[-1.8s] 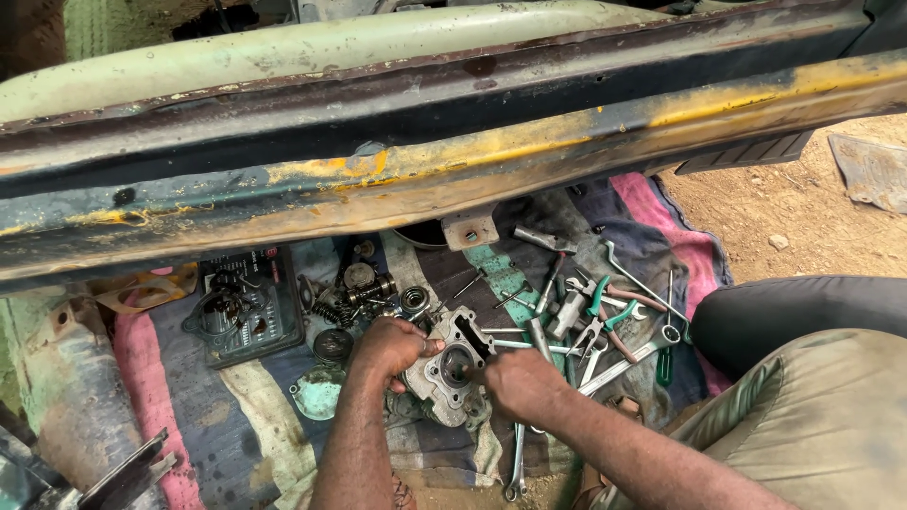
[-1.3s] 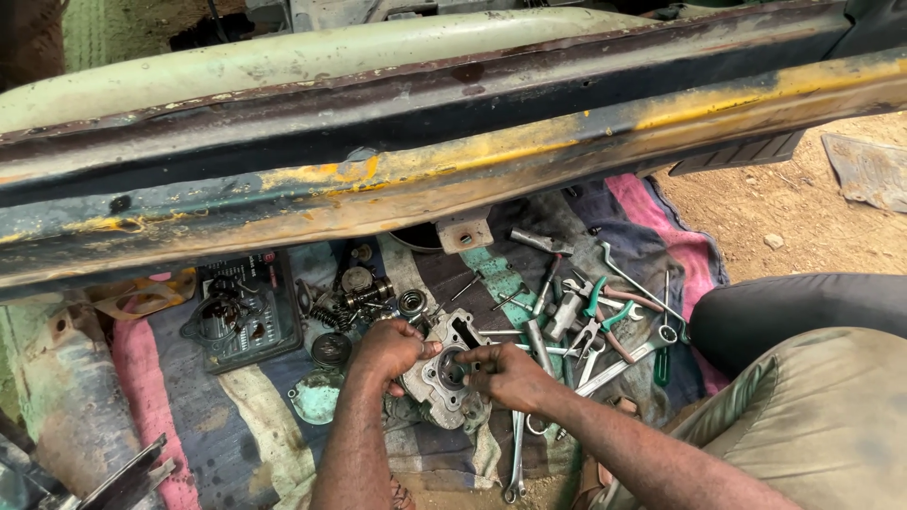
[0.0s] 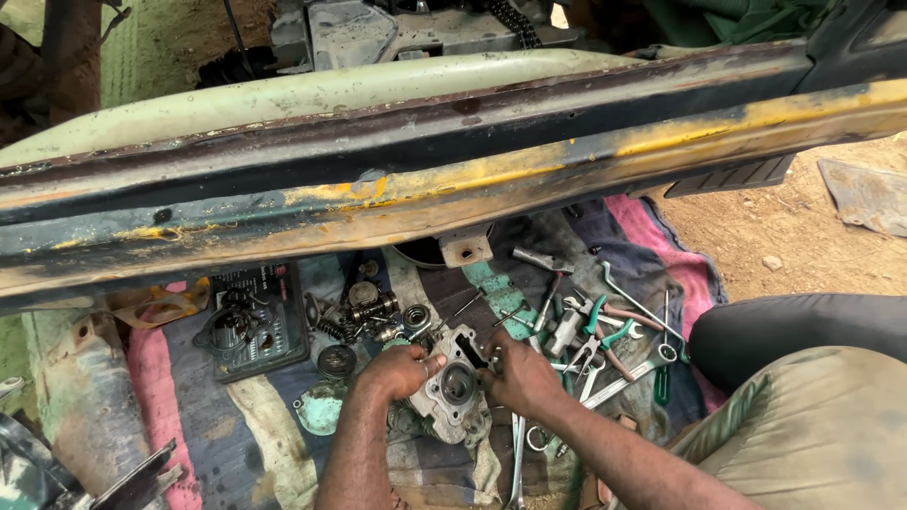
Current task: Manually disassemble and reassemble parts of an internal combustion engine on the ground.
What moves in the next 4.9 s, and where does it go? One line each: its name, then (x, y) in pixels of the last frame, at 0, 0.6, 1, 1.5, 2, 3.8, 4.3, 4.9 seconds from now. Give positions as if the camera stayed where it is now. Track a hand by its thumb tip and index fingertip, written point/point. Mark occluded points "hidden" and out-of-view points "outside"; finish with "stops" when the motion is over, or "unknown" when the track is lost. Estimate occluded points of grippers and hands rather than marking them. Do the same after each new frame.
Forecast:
aluminium cylinder head: (452, 384) (439, 393) (268, 414) (245, 438) (185, 489) hidden hidden hidden
dirty grey-green rag: (405, 424) (404, 413) (402, 405) (439, 393) (550, 440) (593, 347) (586, 309) hidden
left hand: (441, 356)/(420, 353) (436, 375)/(419, 379) (288, 419)/(257, 400) (235, 426)/(213, 414) (391, 393)/(378, 381) (555, 318)/(575, 326) unknown
right hand: (488, 374)/(490, 353) (492, 397)/(485, 348) (443, 412)/(430, 372) (471, 409)/(467, 383) (537, 396)/(544, 392) (610, 358)/(614, 352) unknown

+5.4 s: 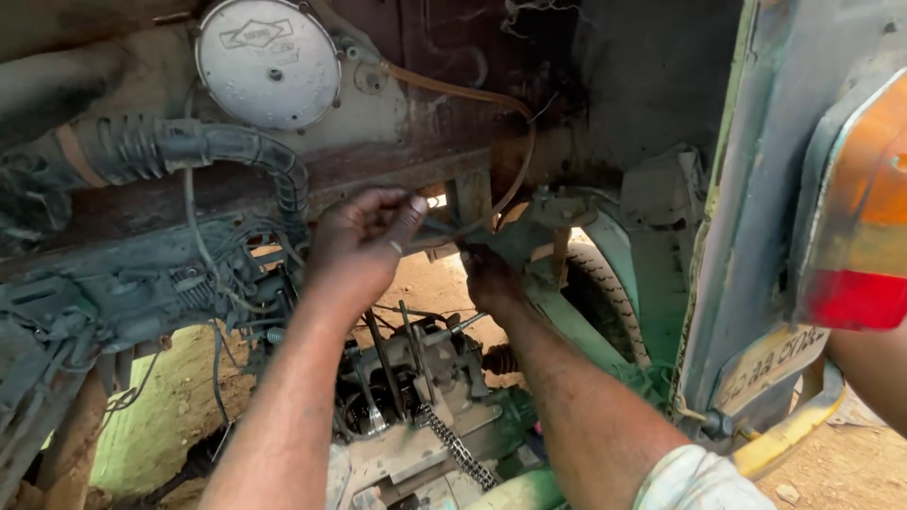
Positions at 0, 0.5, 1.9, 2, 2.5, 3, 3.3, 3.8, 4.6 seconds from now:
ratchet wrench with socket extension: (468, 322) (476, 315) (466, 318) (480, 318) (475, 318) (480, 332) (484, 333) (472, 332) (470, 318)
left hand: (422, 209)/(413, 203) (413, 219)/(406, 207) (411, 221)/(410, 215) (411, 223)/(410, 217) (420, 300)/(429, 277) (481, 470)/(473, 477) (429, 384)/(461, 376) (392, 285)/(395, 265) (437, 407)/(440, 396)
right hand: (463, 253)/(466, 245) (464, 259)/(468, 272) (472, 240)/(483, 244) (477, 249)/(482, 254) (477, 296)/(495, 308) (481, 313)/(494, 315) (482, 310)/(501, 313) (480, 303)/(500, 303) (479, 288)/(498, 287)

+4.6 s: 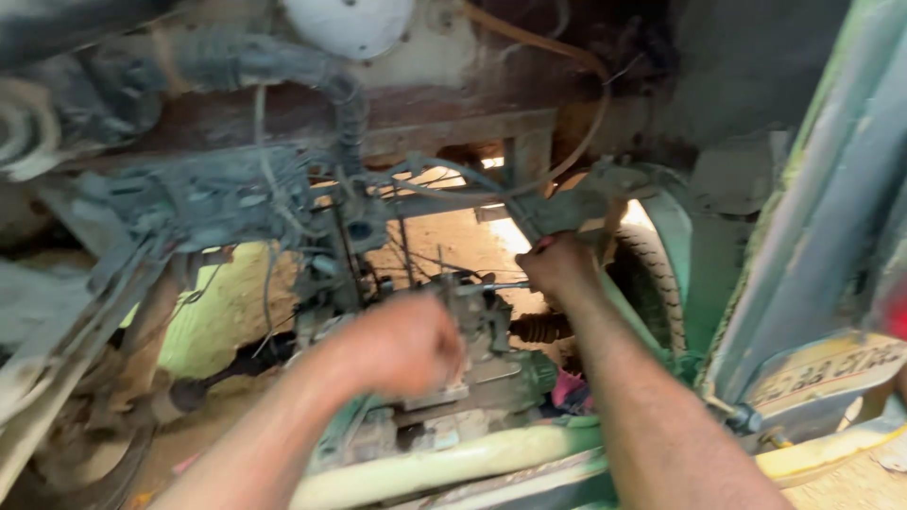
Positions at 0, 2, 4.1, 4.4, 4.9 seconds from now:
ratchet wrench with socket extension: (502, 286) hidden hidden (521, 294) (530, 286)
left hand: (449, 360)/(454, 351) (561, 272)/(551, 265) (487, 256)/(486, 257) (494, 255)/(492, 258) (505, 262)/(500, 261)

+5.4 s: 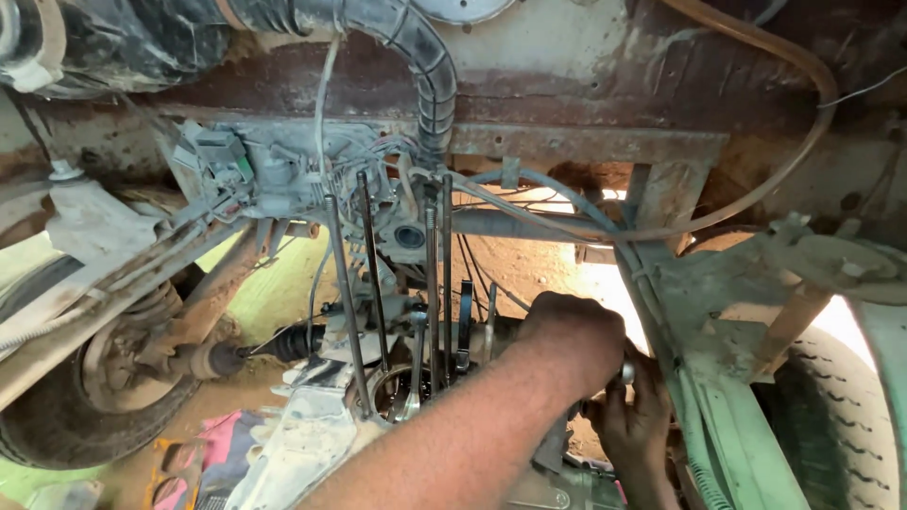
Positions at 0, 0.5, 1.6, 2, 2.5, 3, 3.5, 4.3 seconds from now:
left hand: (589, 374)/(578, 365) (588, 370)/(575, 360) (582, 370)/(577, 357) (592, 356)/(586, 349) (588, 371)/(594, 354) (579, 383)/(582, 362) (583, 385)/(589, 371) (589, 386)/(590, 372)
right hand: (611, 373)/(617, 343) (610, 383)/(625, 341) (610, 373)/(624, 340) (601, 372)/(616, 341) (601, 379)/(622, 343) (598, 379)/(625, 339) (592, 378)/(623, 339) (603, 381)/(625, 347)

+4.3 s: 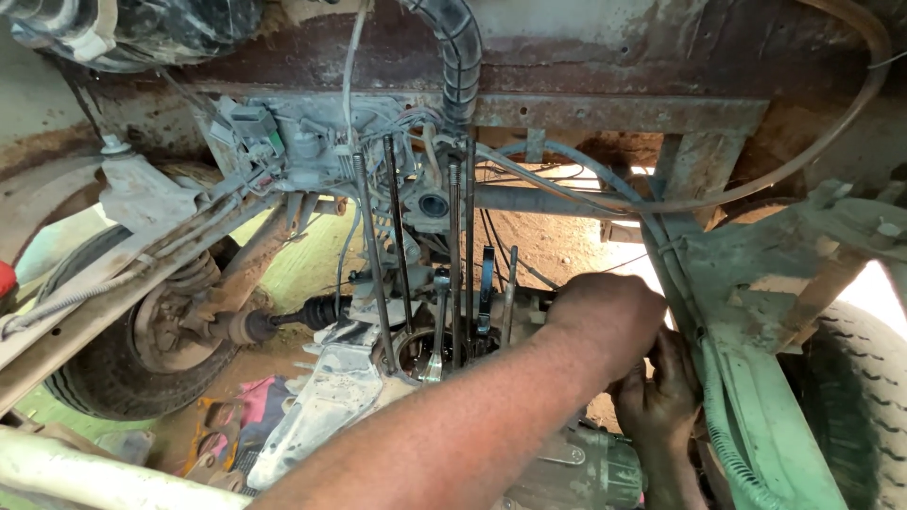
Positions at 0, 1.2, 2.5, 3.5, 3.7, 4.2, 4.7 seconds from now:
left hand: (612, 354)/(614, 340) (611, 353)/(609, 343) (613, 349)/(616, 333) (621, 346)/(624, 333) (618, 361)/(616, 346) (629, 350)/(624, 341) (608, 336)/(601, 319)
right hand: (628, 350)/(652, 315) (634, 352)/(650, 315) (623, 345)/(641, 319) (615, 351)/(642, 309) (610, 342)/(650, 300) (611, 339)/(647, 297) (645, 331)/(625, 340)

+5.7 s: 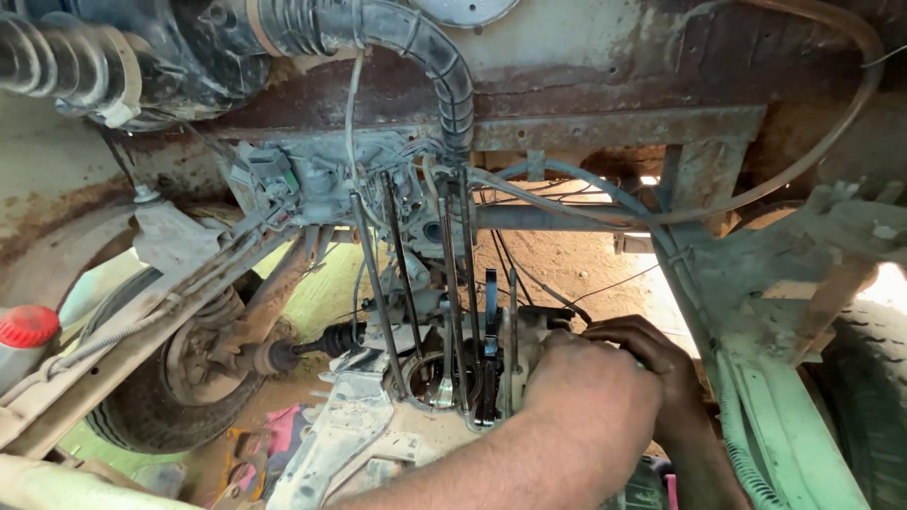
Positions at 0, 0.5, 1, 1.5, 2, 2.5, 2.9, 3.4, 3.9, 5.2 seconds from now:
ratchet wrench with socket extension: (634, 388) (632, 381) (619, 384) (613, 382) (610, 386) (614, 388) hidden hidden hidden (699, 413)
left hand: (605, 448)/(598, 416) (600, 353)/(596, 336) (612, 310)/(634, 247) (607, 303)/(624, 235) (610, 307)/(623, 236) (612, 311)/(627, 245) (611, 304)/(626, 285) (597, 311)/(614, 274) (610, 319)/(652, 283) (652, 407)/(651, 397)
right hand: (604, 360)/(592, 337) (601, 355)/(602, 335) (605, 352)/(598, 329) (604, 350)/(604, 334) (606, 348)/(598, 331) (634, 340)/(630, 332) (710, 439)/(698, 442) outside (724, 444)/(728, 411) (713, 432)/(694, 430)

